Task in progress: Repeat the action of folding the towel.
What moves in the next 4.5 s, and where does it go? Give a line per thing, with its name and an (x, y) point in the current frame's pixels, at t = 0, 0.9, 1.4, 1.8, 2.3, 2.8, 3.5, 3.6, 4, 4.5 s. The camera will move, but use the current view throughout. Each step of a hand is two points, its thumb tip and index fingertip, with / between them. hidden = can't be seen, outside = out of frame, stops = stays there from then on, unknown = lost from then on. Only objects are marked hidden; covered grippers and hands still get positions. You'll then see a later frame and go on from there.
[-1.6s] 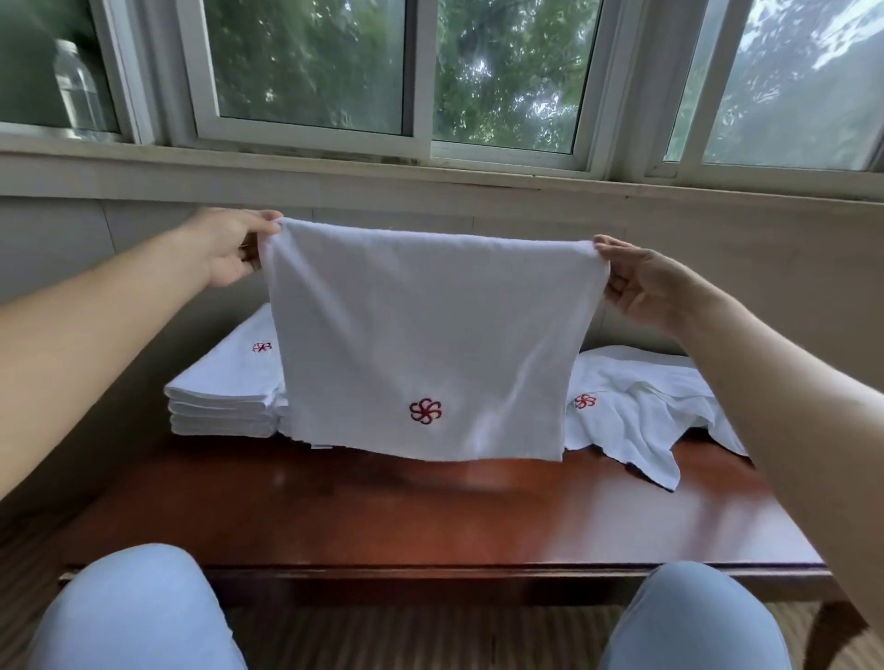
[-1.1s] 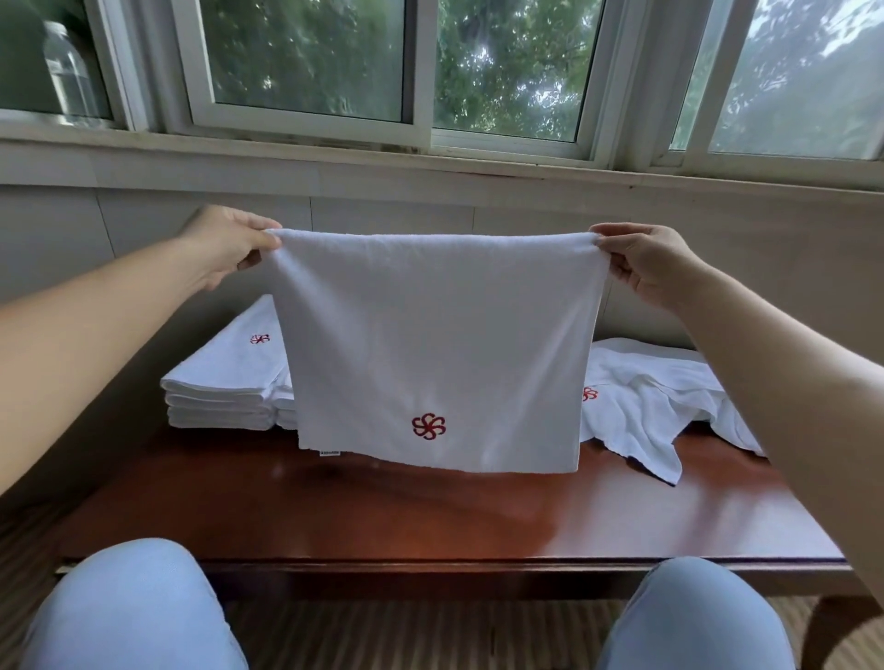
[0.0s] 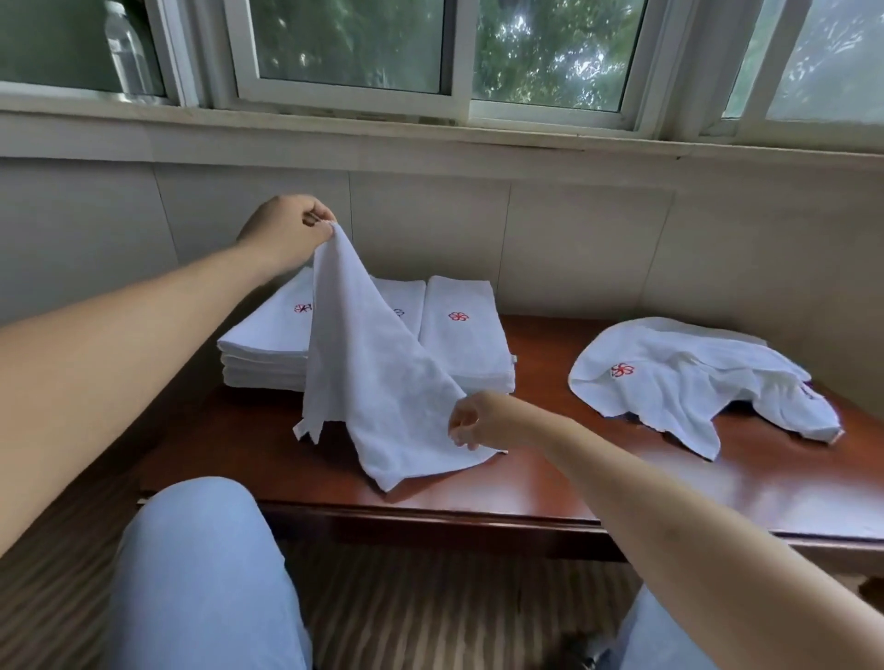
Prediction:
white towel with red flower emblem: (387, 387) (384, 376) (453, 333) (464, 350) (477, 314) (474, 361) (452, 411) (455, 411) (457, 412) (453, 404)
left hand: (327, 224)/(332, 227) (279, 237)/(286, 239) (305, 203)/(305, 204) (319, 198)/(319, 201) (324, 194)/(322, 197) (301, 192)/(323, 213) (377, 455)/(364, 418) (375, 461)/(360, 439) (373, 475)/(363, 473) (365, 438)/(369, 430)
right hand: (459, 436)/(453, 440) (491, 320)/(480, 307) (634, 232)/(624, 223) (659, 236)/(641, 242) (666, 216)/(664, 225) (702, 233)/(656, 236) (579, 461)/(582, 436) (586, 465)/(608, 444) (594, 472)/(615, 475) (608, 449)/(608, 445)

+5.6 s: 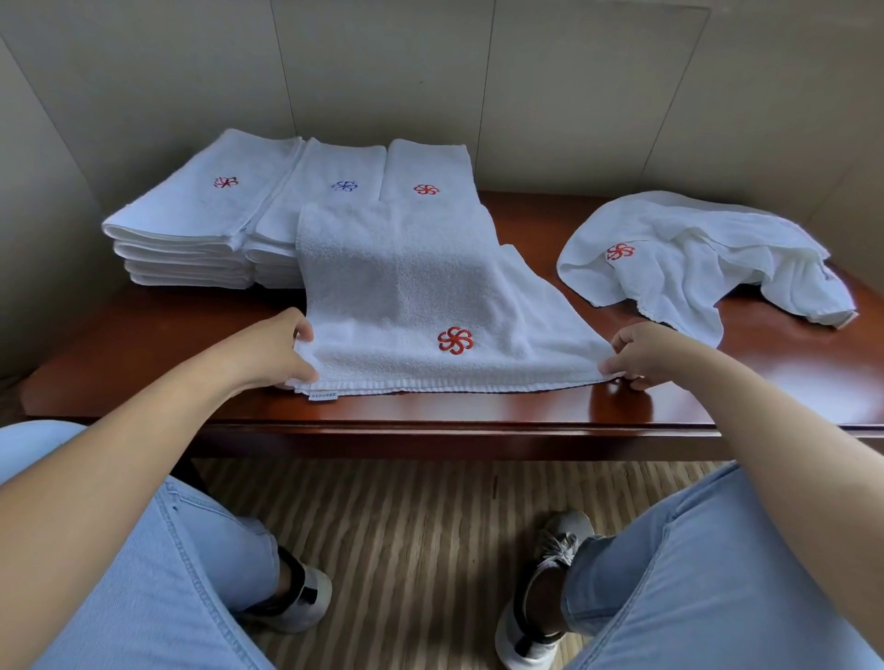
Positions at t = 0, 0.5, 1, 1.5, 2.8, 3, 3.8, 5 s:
white towel with red flower emblem: (421, 304) (422, 303) (421, 299) (451, 162) (426, 298) (425, 323) (420, 359) (426, 359)
left hand: (312, 380)/(309, 343) (322, 383)/(299, 354) (320, 369)/(320, 357) (237, 67)/(234, 67) (252, 174)/(253, 167) (251, 238)/(263, 227) (238, 400)/(260, 411) (334, 338)/(319, 314)
right hand: (601, 373)/(615, 367) (603, 374)/(608, 365) (619, 342)/(613, 340) (709, 124)/(701, 92) (608, 185)/(599, 180) (603, 266)/(594, 266) (591, 394)/(584, 396) (530, 339)/(540, 319)

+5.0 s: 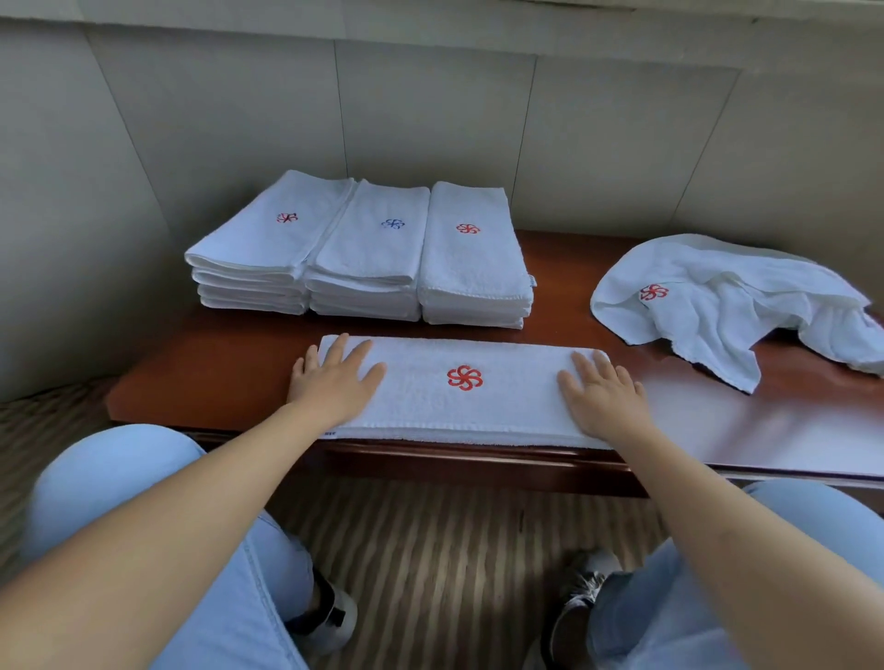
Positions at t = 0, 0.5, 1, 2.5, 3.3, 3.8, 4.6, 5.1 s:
white towel with red flower emblem: (466, 388) (462, 396) (481, 398) (345, 174) (221, 115) (290, 215) (292, 244) (288, 221)
left hand: (382, 364)/(367, 341) (511, 372)/(509, 351) (591, 361)/(586, 353) outside outside (280, 101)/(270, 90) (285, 201)/(287, 190) (279, 227)/(286, 215)
right hand: (567, 374)/(576, 355) (586, 388)/(588, 361) (597, 389)/(604, 358) outside outside (334, 133)/(331, 126) (287, 204)/(295, 198) (292, 229)/(297, 218)

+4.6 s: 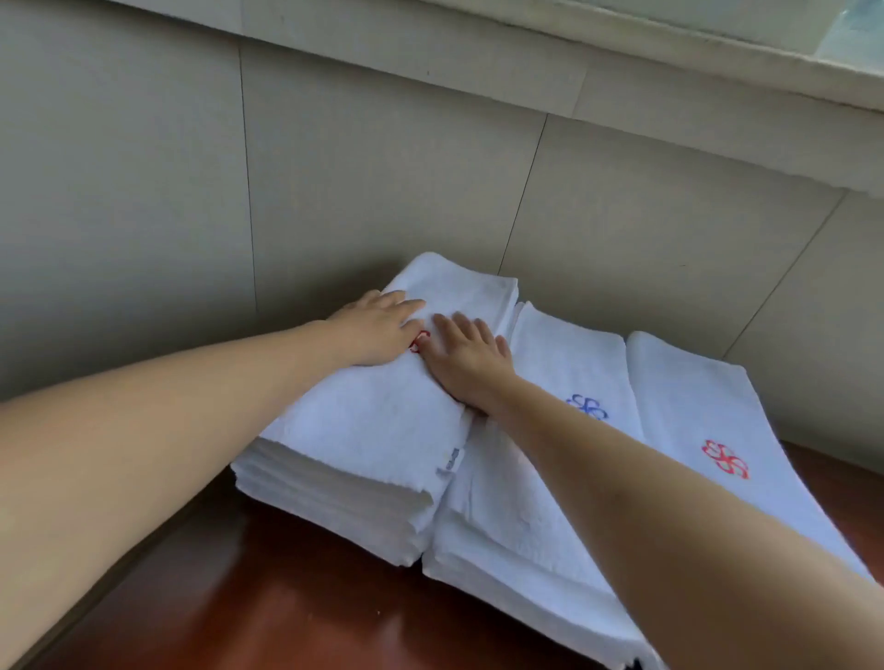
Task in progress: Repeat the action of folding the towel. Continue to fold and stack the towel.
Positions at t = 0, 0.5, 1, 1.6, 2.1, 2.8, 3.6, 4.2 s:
white towel with red flower emblem: (403, 373) (412, 352) (408, 347) stops
left hand: (417, 320)/(421, 299) (402, 373)/(414, 346) (621, 591)/(617, 493) outside outside outside unknown
right hand: (422, 331)/(432, 316) (422, 384)/(430, 355) (630, 619)/(635, 496) outside outside outside unknown

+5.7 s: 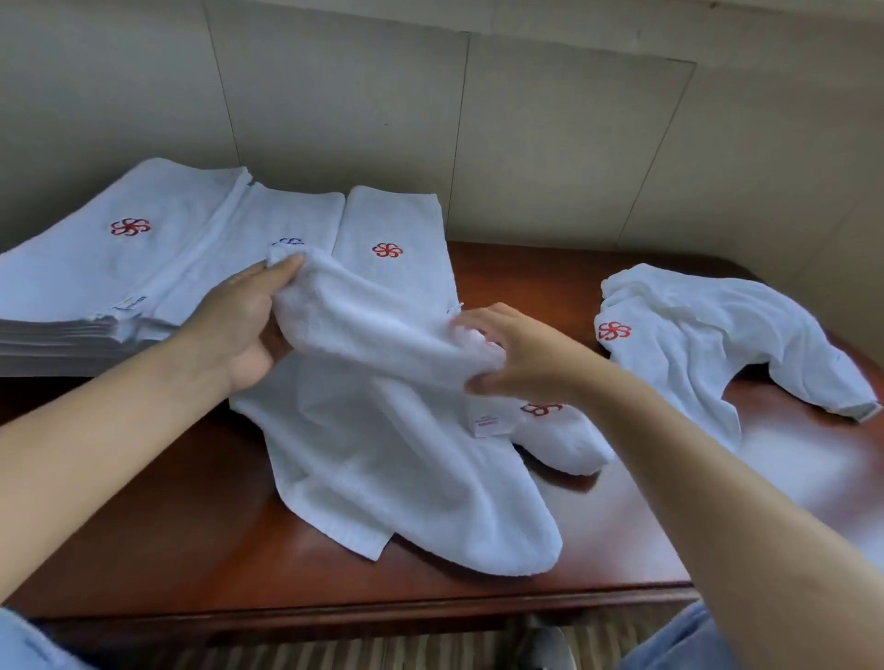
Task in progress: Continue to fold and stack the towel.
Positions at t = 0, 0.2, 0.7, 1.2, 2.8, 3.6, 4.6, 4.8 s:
white towel with red flower emblem: (407, 407) (421, 403) (407, 413) (410, 374) (415, 387) (415, 400) (429, 408) (434, 385)
left hand: (300, 255)/(319, 256) (292, 259)/(304, 259) (286, 263)/(297, 266) (243, 211)/(279, 221) (249, 243)/(259, 241) (254, 254)/(266, 251) (267, 267)/(279, 278) (202, 214)/(207, 225)
right hand: (465, 386)/(451, 336) (482, 327)/(490, 362) (476, 400)/(470, 389) (573, 287)/(530, 305) (563, 321)/(557, 327) (517, 370)/(524, 375) (567, 327)/(555, 312) (626, 279)/(615, 253)

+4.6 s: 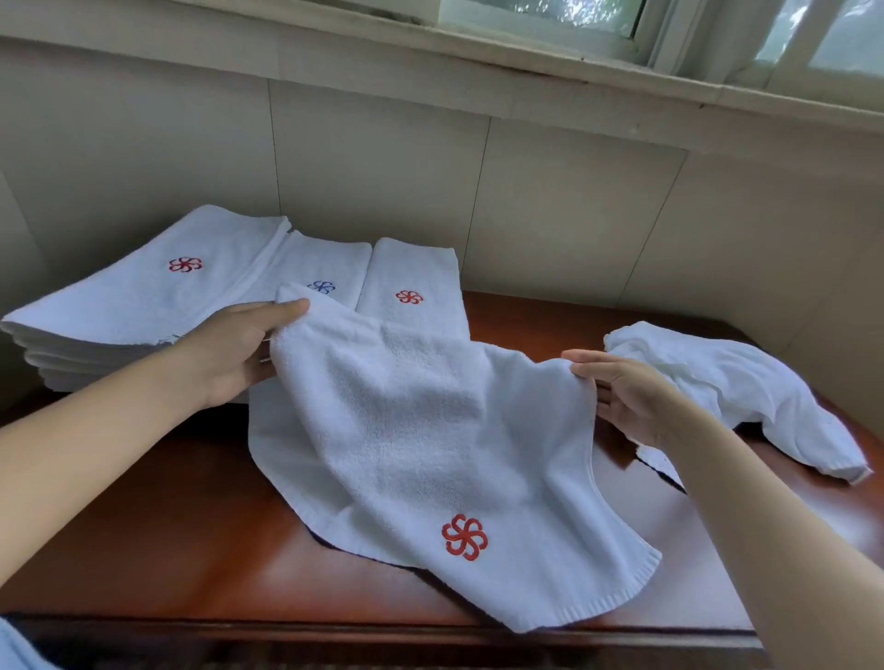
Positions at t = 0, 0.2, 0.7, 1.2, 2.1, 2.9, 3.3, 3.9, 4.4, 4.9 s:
white towel with red flower emblem: (442, 442) (450, 419) (411, 314) (418, 334) (435, 327) (439, 338) (397, 431) (382, 444) (380, 454) (382, 452)
left hand: (311, 306)/(317, 316) (268, 261)/(270, 270) outside/(177, 30) (163, 106)/(153, 104) (205, 156)/(218, 132) (70, 1)/(123, 19) (309, 382)/(314, 326) (251, 494)/(221, 489) (215, 518)/(190, 514) (217, 552)/(230, 534)
right hand: (571, 375)/(561, 360) (625, 335)/(615, 311) (711, 162)/(693, 151) (676, 182)/(671, 147) (677, 183)/(668, 180) outside/(879, 72) (532, 405)/(521, 394) (551, 515)/(587, 517) (575, 543)/(612, 549) (579, 557)/(602, 557)

